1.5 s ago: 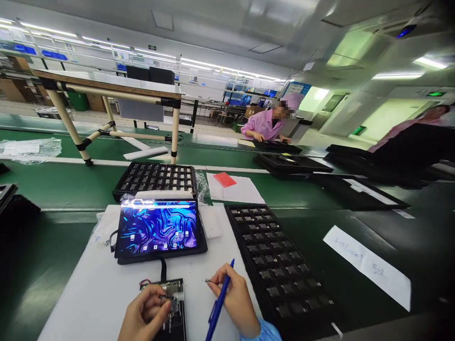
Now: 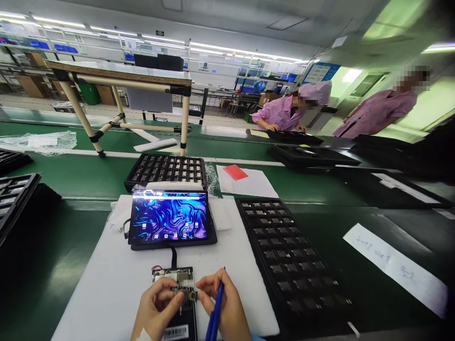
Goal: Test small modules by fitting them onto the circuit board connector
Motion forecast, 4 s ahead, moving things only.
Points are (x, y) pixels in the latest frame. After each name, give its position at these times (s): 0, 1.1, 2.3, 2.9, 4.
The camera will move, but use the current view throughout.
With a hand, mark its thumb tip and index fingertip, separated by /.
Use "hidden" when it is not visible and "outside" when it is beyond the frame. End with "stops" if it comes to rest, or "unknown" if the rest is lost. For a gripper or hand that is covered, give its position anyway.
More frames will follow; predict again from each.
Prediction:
blue pen: (216, 307) (227, 311) (218, 300) (214, 300) (214, 299)
small module with flex connector: (188, 295) (189, 300) (188, 278) (187, 275) (186, 274)
left hand: (186, 291)/(178, 292) (195, 302)/(186, 304) (182, 286)/(186, 279) (181, 284)/(187, 282) (184, 285)/(189, 279)
right hand: (195, 296)/(209, 292) (202, 302)/(218, 303) (205, 274)/(213, 284) (204, 274)/(210, 285) (203, 272)/(207, 285)

